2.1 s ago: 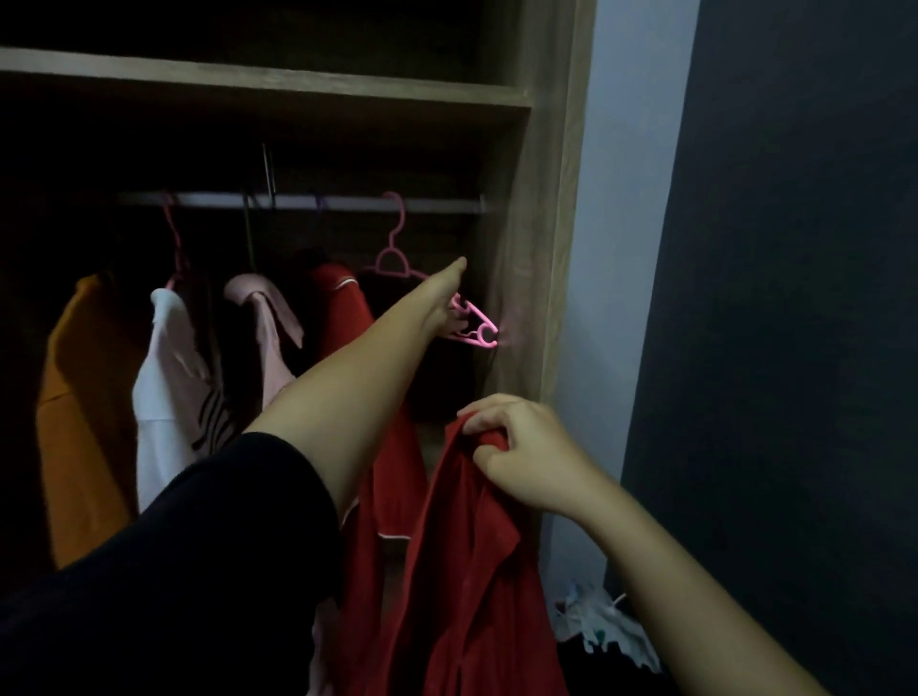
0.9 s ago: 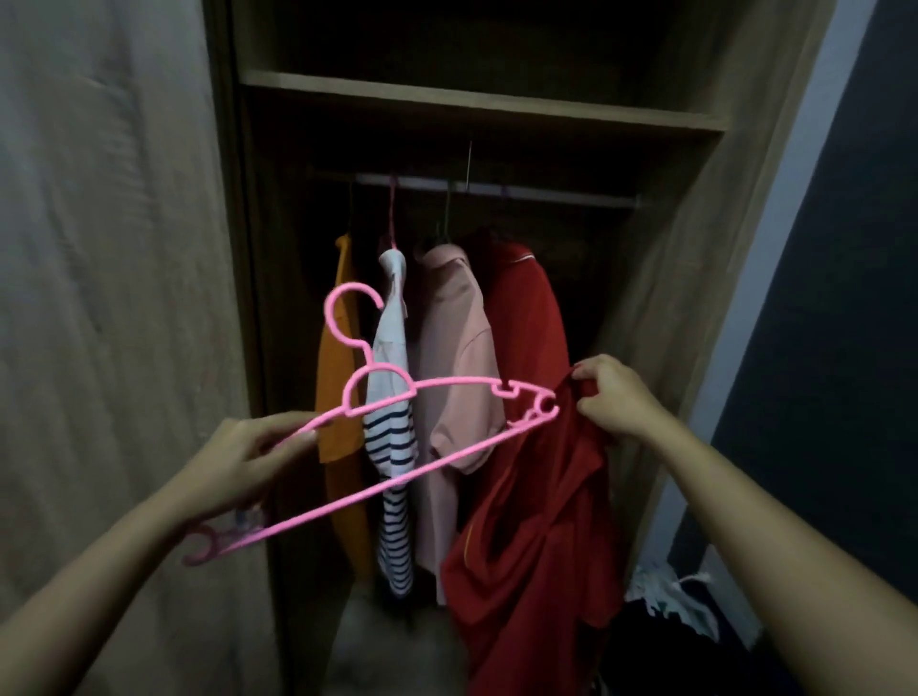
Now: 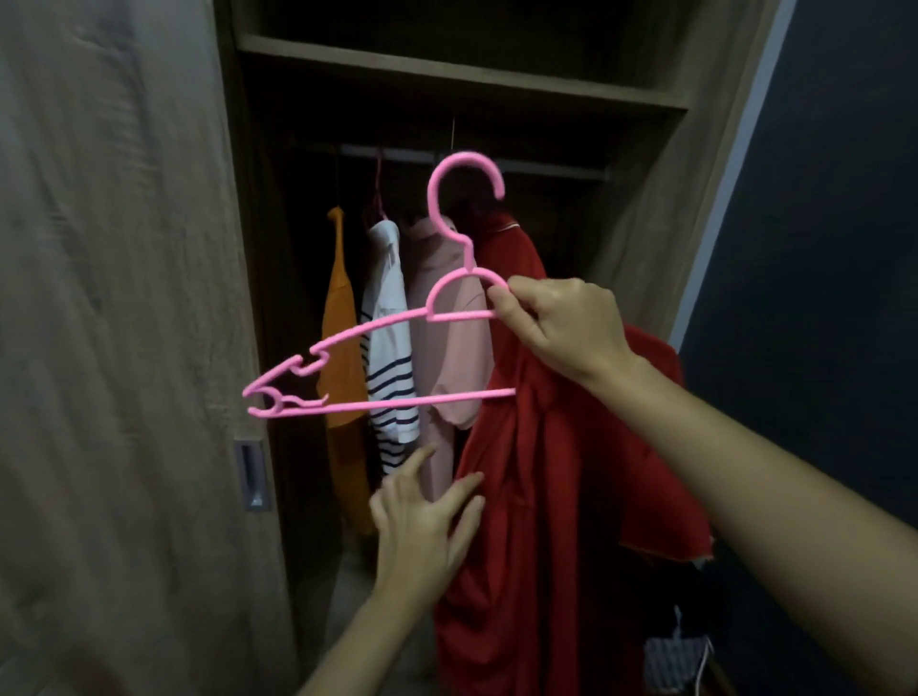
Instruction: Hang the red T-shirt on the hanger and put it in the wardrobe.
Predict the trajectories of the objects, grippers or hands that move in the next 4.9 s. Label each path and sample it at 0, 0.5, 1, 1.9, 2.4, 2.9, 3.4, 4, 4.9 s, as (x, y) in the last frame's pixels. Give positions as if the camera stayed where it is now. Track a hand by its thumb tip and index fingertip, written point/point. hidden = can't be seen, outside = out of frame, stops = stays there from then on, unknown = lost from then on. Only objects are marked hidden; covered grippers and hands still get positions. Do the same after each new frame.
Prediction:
pink plastic hanger: (466, 323) (553, 388) (514, 351) (452, 303) (501, 305) (618, 277) (606, 263) (563, 215) (540, 221)
red collared T-shirt with yellow trim: (559, 502) (533, 531) (471, 508) (442, 473) (459, 482) (568, 467) (618, 379) (592, 324) (588, 326)
left hand: (473, 500)/(475, 469) (356, 453)/(380, 415) (394, 388)/(366, 348) (338, 316)/(356, 298) (421, 349)/(396, 331) (568, 329)/(544, 352) (560, 269)/(555, 244) (534, 269)/(516, 227) (542, 266)/(524, 230)
right hand: (493, 294)/(519, 313) (573, 357)/(597, 379) (546, 325)/(552, 353) (572, 302)/(557, 319) (483, 313)/(493, 287) (582, 295)/(578, 302) (608, 299)/(600, 280) (564, 224)/(573, 223) (557, 237)/(555, 227)

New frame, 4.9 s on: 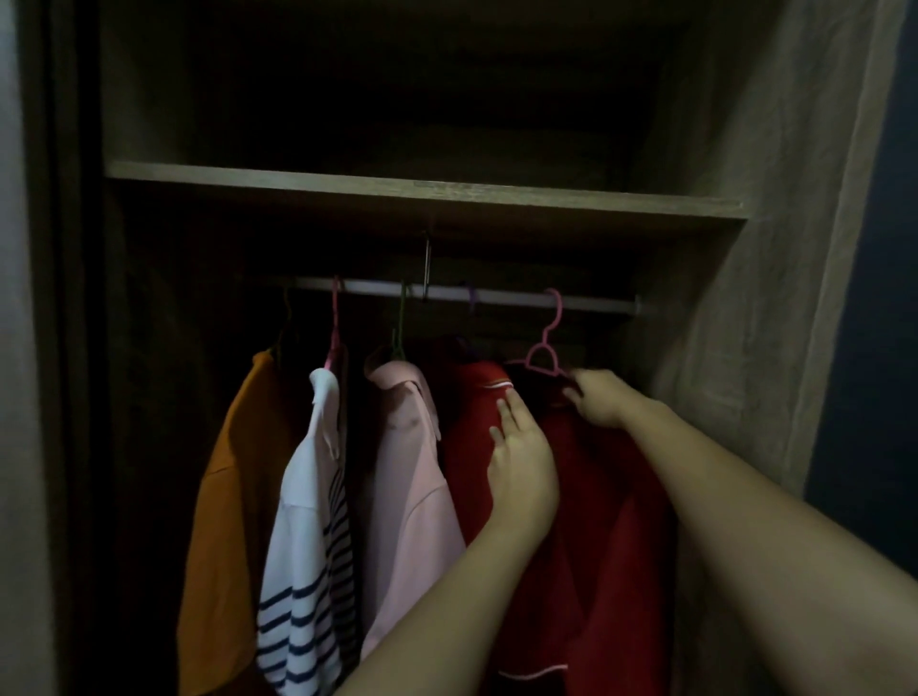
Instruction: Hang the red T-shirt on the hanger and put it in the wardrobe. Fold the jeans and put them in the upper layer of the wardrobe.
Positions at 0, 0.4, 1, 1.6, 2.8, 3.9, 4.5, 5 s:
red collared T-shirt with yellow trim: (610, 552) (609, 624) stops
left hand: (535, 440)/(506, 385) (504, 505)/(474, 437) outside unknown
right hand: (565, 390)/(565, 374) (562, 419)/(553, 381) outside outside unknown

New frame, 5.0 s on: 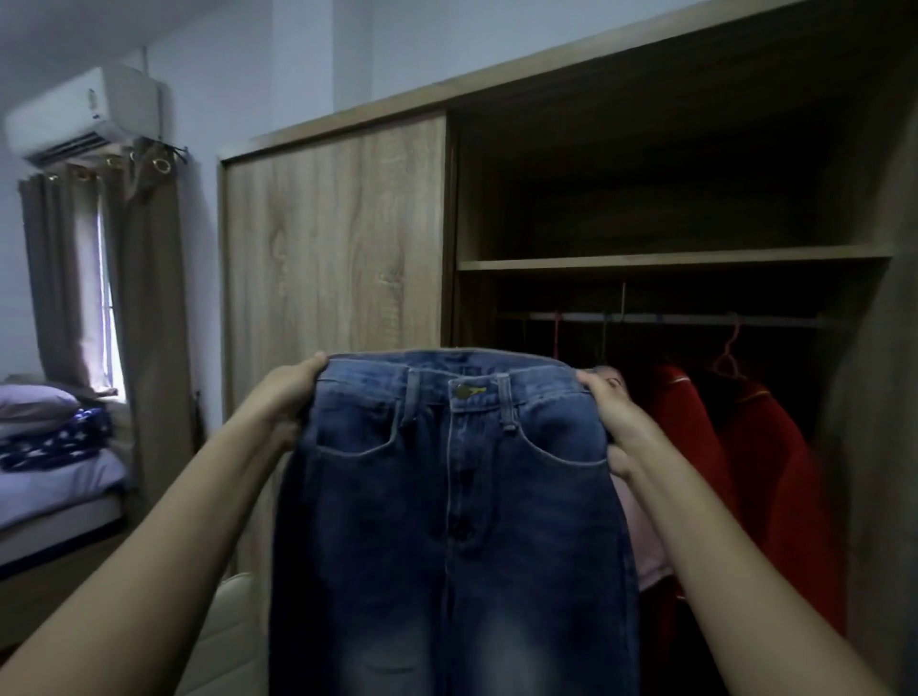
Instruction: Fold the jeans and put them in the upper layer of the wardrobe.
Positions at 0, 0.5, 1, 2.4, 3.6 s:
blue jeans: (456, 531) (453, 497) (427, 492) (447, 598) outside
left hand: (332, 346)/(352, 367) (466, 287)/(471, 315) (380, 292)/(402, 302) (322, 515)/(341, 512) (313, 524)/(317, 557)
right hand: (564, 365)/(546, 375) (527, 310)/(446, 327) (502, 355)/(493, 367) (506, 494)/(494, 502) (568, 521)/(553, 533)

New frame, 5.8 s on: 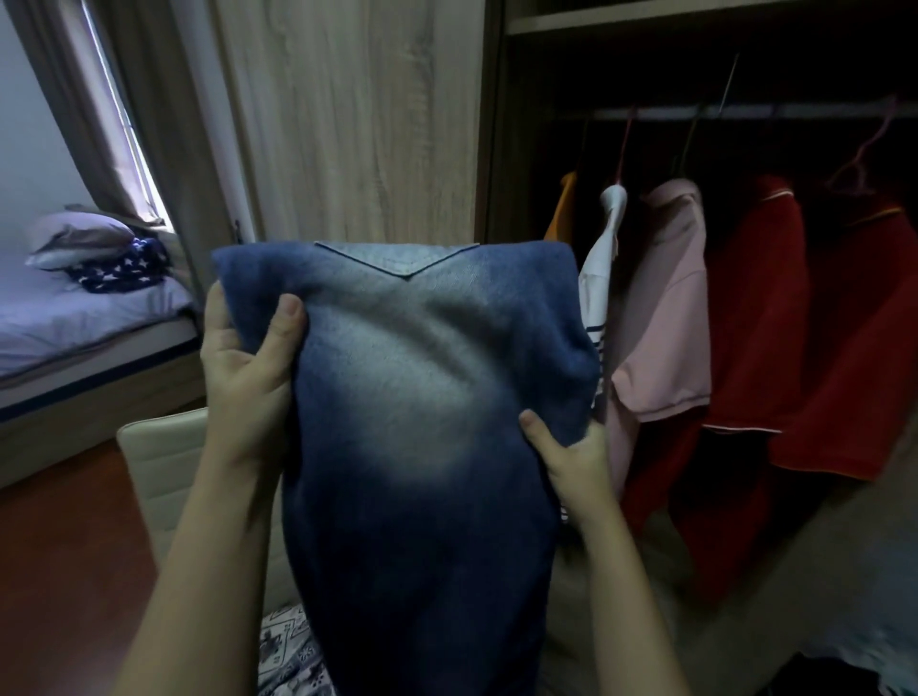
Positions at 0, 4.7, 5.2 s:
blue jeans: (419, 459) hidden (398, 544)

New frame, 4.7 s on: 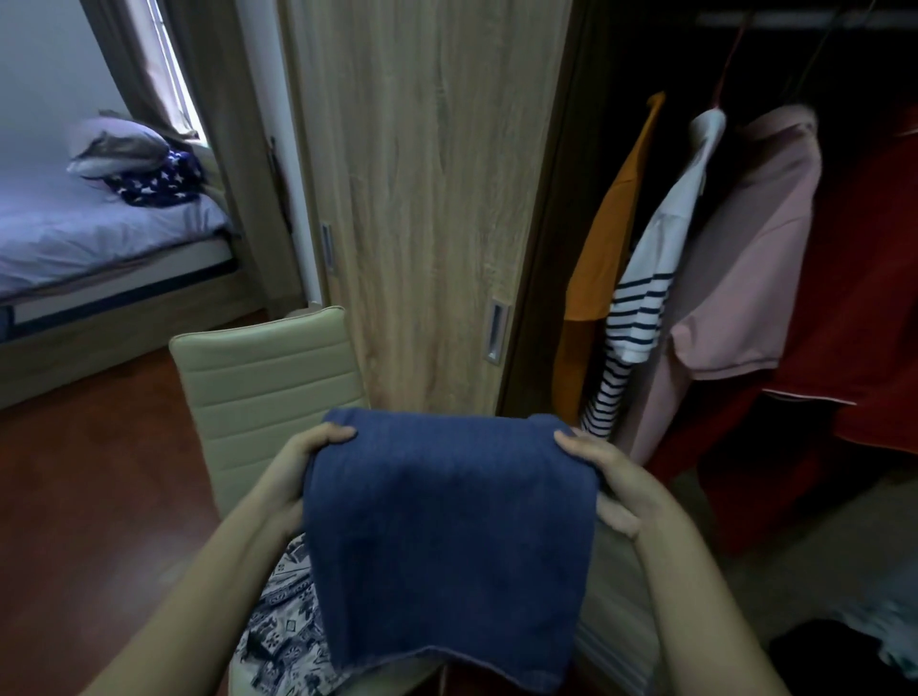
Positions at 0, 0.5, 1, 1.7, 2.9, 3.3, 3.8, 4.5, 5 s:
blue jeans: hidden (464, 474) (476, 435) (473, 473) (508, 422) (483, 493) (492, 549) (478, 514) (501, 464)

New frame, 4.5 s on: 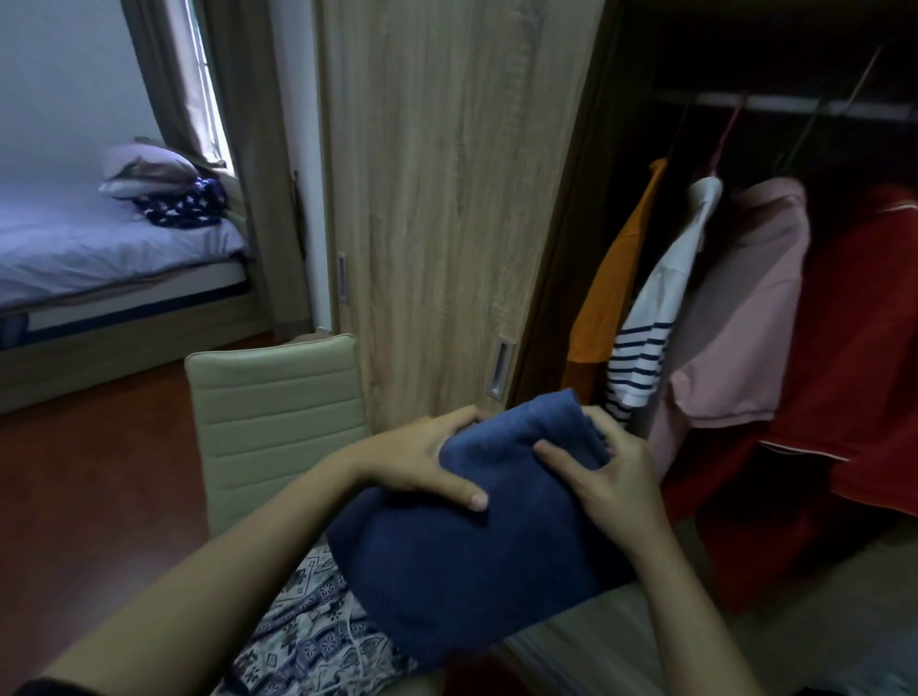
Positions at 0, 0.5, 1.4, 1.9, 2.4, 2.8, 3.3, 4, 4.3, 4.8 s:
blue jeans: (480, 542) (505, 495) (502, 561) (845, 208) outside outside outside outside outside outside
left hand: (483, 499)/(496, 432) (378, 483)/(389, 417) (451, 455)/(445, 460) (736, 75)/(712, 108) outside outside outside outside outside outside
right hand: (543, 439)/(554, 419) (599, 404)/(617, 407) (610, 545)/(623, 550) outside outside outside outside outside outside outside

